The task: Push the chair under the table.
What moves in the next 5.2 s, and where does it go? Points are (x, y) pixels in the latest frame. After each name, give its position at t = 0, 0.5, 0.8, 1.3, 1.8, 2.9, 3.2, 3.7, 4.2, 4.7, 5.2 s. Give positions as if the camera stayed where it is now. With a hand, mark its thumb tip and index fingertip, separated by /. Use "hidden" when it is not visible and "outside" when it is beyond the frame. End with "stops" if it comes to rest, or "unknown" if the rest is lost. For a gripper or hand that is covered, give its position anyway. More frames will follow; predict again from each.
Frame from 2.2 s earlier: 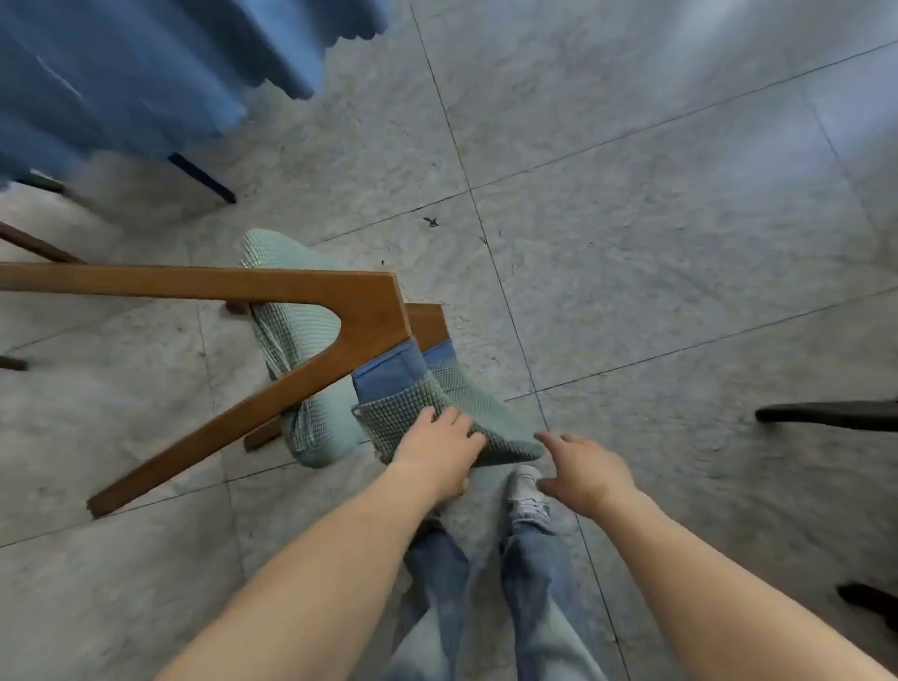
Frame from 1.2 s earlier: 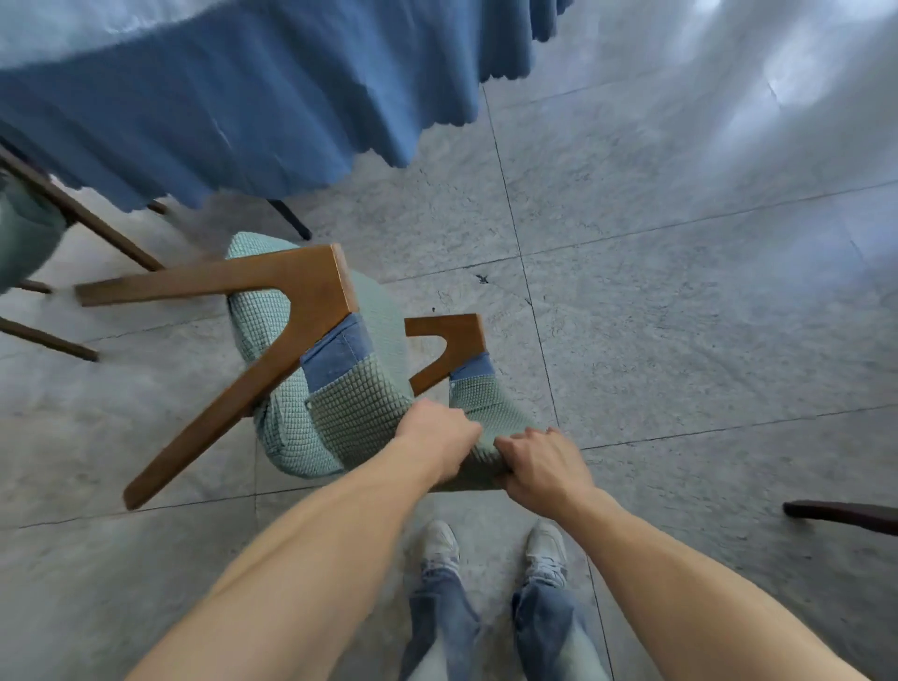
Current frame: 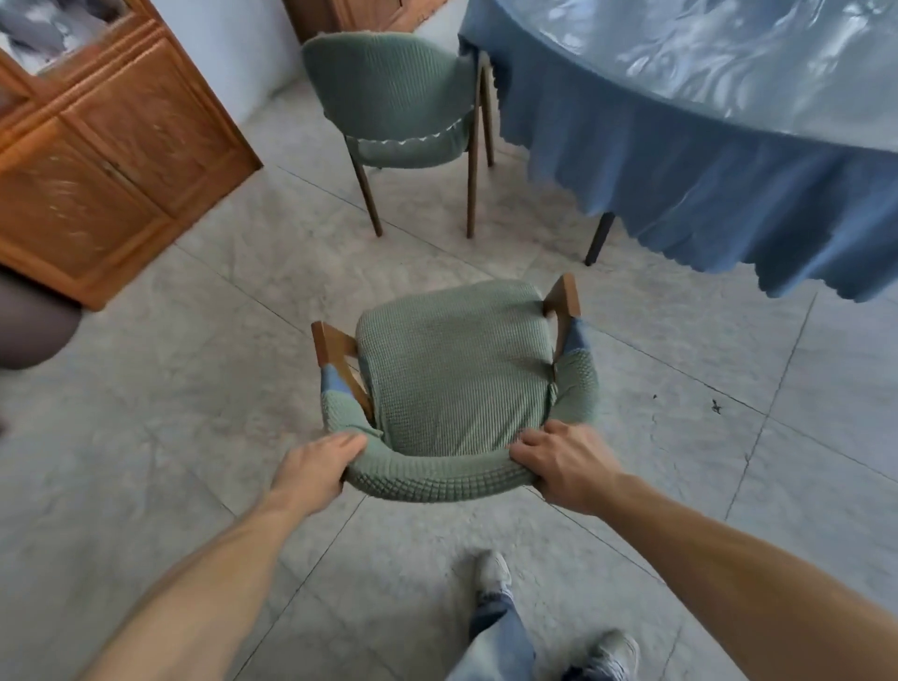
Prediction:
green covered wooden chair: (456, 386) (460, 376) (480, 377) (600, 386) (641, 393) (622, 331) (622, 331) hidden hidden hidden hidden
left hand: (334, 463)/(357, 444) (413, 491)/(436, 443) (444, 488)/(474, 450) (540, 438)/(591, 430) (596, 443)/(639, 436) outside outside outside outside outside outside
right hand: (529, 481)/(525, 469) (530, 460)/(524, 442) (569, 462)/(564, 451) (698, 506)/(686, 490) (760, 527)/(747, 513) outside outside outside outside outside outside

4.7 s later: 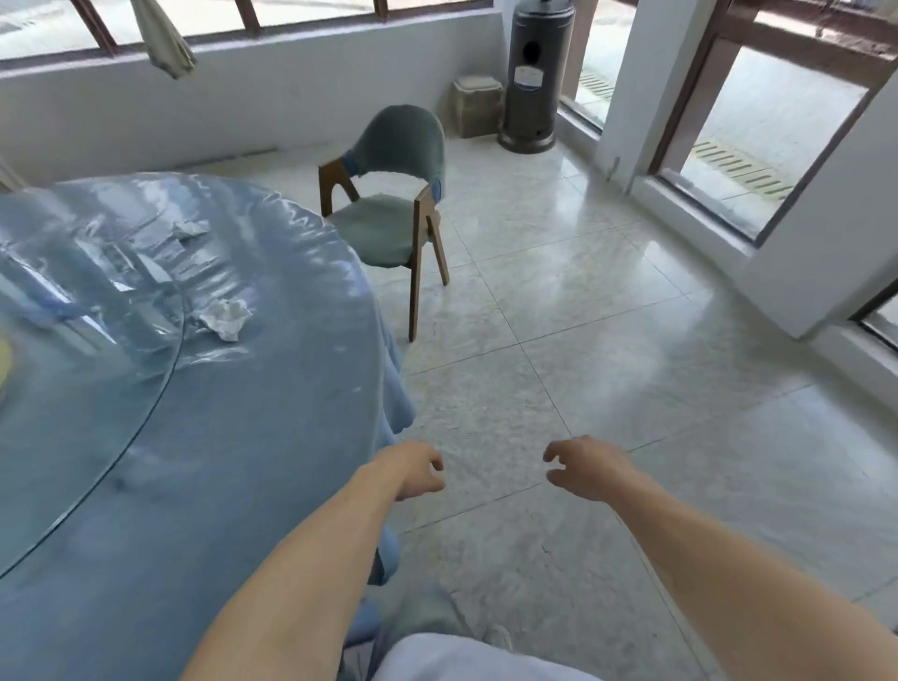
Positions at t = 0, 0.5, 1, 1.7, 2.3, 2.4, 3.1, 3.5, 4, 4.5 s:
left hand: (442, 473)/(440, 463) (445, 325)/(443, 324) (455, 248)/(451, 252) (472, 154)/(468, 162) (452, 109)/(448, 117) (446, 105)/(442, 114) (427, 108)/(421, 119) (428, 109)/(421, 115) (430, 113)/(418, 122) (431, 117)/(421, 118)
right hand: (546, 463)/(543, 449) (518, 309)/(518, 307) (508, 237)/(508, 238) (510, 142)/(508, 146) (486, 97)/(485, 101) (478, 93)/(477, 98) (435, 77)/(429, 82) (422, 90)/(414, 97) (405, 104)/(398, 112) (403, 111)/(400, 120)

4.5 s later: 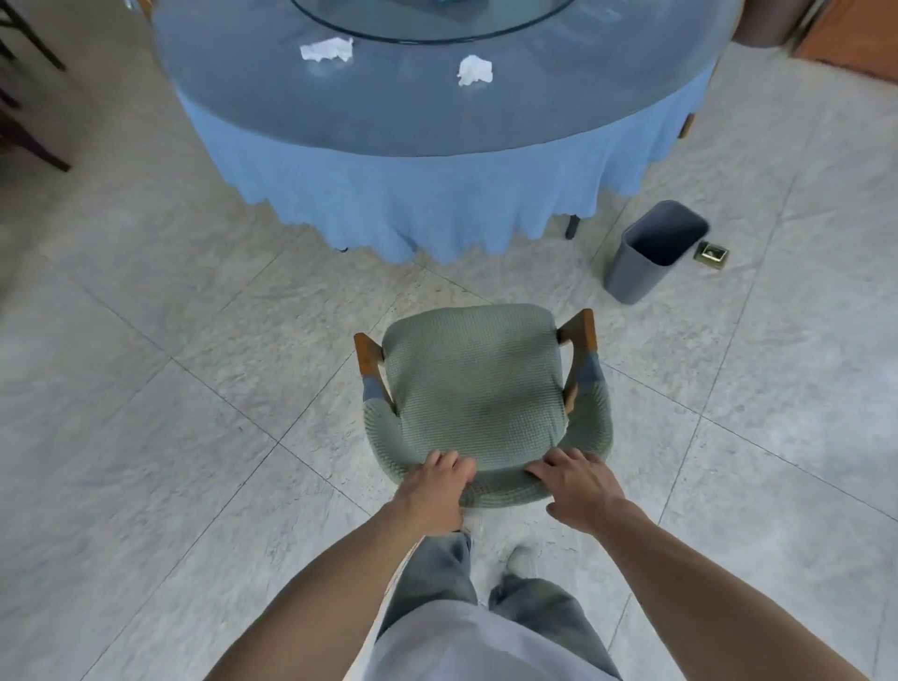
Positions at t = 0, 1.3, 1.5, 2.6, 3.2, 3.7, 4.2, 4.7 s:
green covered wooden chair: (480, 400) (476, 346) (474, 346) (414, 313) stops
left hand: (451, 508)/(465, 480) (410, 381)/(451, 366) (422, 392)/(451, 370) (785, 278)/(762, 273) (855, 199)/(833, 202) outside/(881, 131) outside outside
right hand: (547, 493)/(524, 460) (515, 375)/(490, 365) (515, 381)/(493, 368) outside outside outside outside outside

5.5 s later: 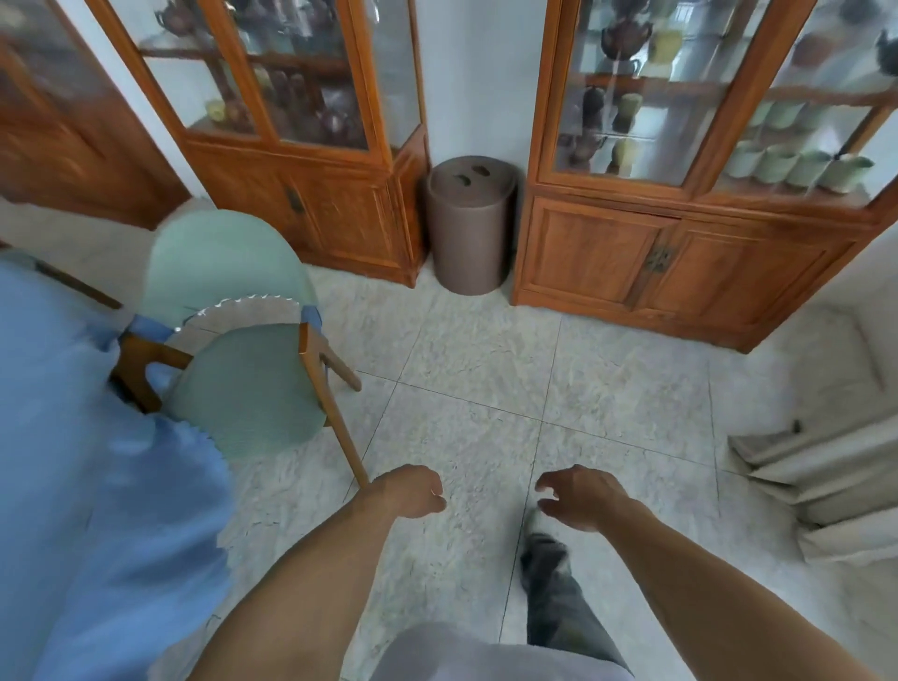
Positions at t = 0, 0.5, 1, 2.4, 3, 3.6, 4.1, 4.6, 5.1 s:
green covered wooden chair: (241, 358) (241, 358) (241, 358) (241, 358) (244, 336) (277, 367) (373, 414) (380, 424) (358, 469)
left hand: (449, 490)/(440, 479) (469, 350)/(460, 352) (387, 281)/(383, 288) (277, 209)/(246, 235) (261, 230)/(228, 235) (330, 285)/(303, 278) (460, 383)/(433, 381) (473, 402)/(446, 396) (461, 443)/(439, 455)
right hand: (539, 488)/(536, 474) (553, 328)/(547, 324) (453, 246)/(450, 249) (222, 202)/(217, 224) (218, 226)/(213, 241) (301, 254)/(289, 274) (419, 303)/(418, 332) (434, 324)/(436, 362) (413, 373)/(418, 415)

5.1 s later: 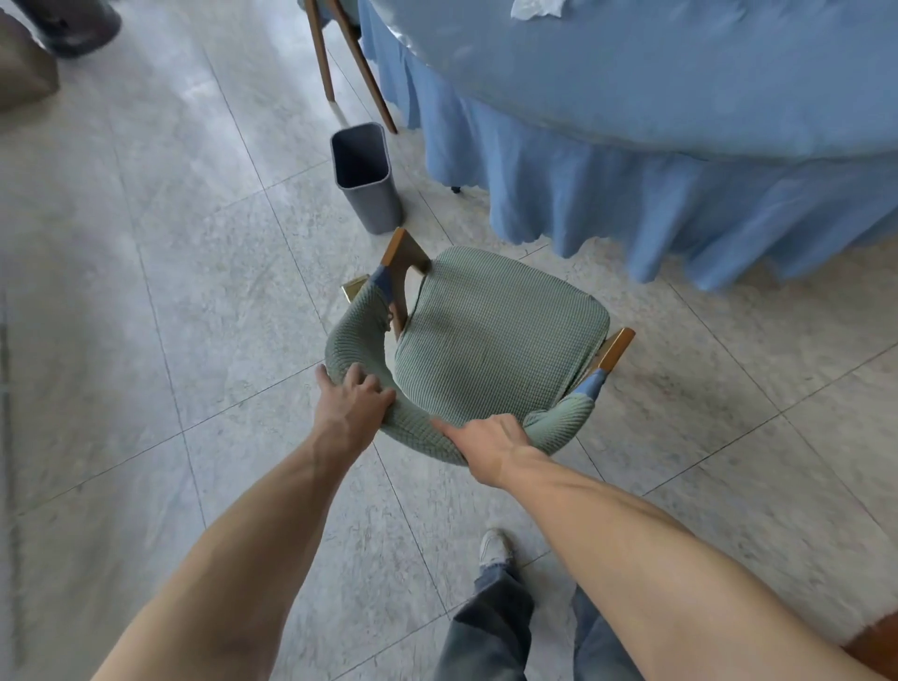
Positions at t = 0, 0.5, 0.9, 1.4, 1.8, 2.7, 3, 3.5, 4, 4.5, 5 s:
left hand: (371, 418)/(388, 394) (498, 439)/(516, 412) (756, 375)/(755, 361) outside outside outside outside outside outside outside outside
right hand: (486, 441)/(432, 404) (586, 427)/(578, 414) outside outside outside outside outside outside outside outside outside

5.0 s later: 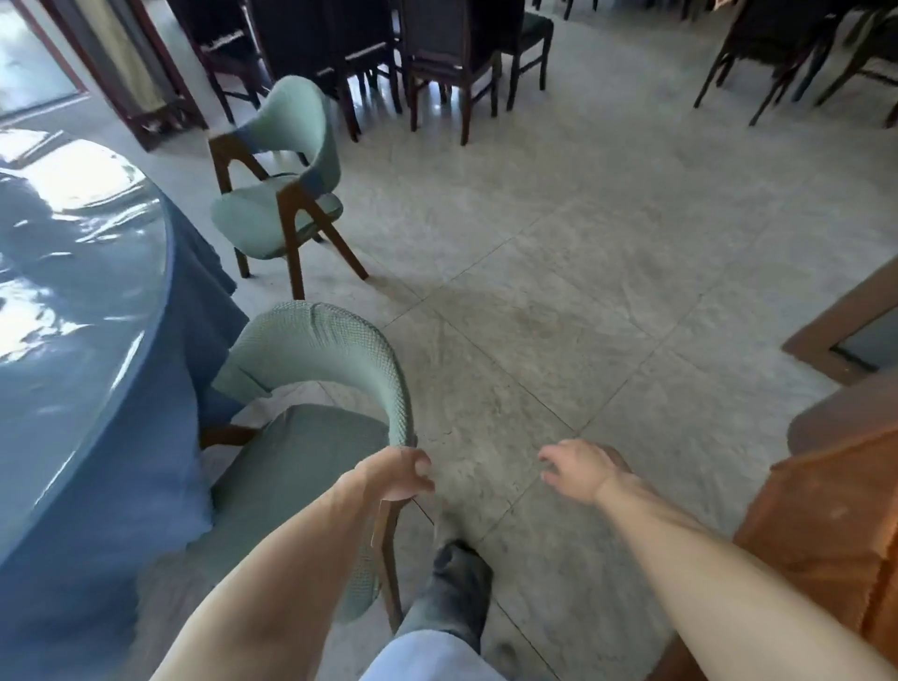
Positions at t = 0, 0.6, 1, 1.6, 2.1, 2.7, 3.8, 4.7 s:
green covered wooden chair: (302, 456) (302, 456) (302, 456) (323, 449) (326, 457) (331, 517) outside outside
left hand: (433, 489)/(429, 470) (349, 371)/(336, 363) (336, 362)/(304, 374) (375, 303)/(335, 335) (371, 336)/(332, 339) (418, 433)/(378, 415) outside outside
right hand: (541, 471)/(540, 460) (394, 315)/(386, 311) (327, 289)/(295, 302) (327, 306)/(312, 331) (323, 319)/(316, 340) (384, 393)/(373, 407) outside outside

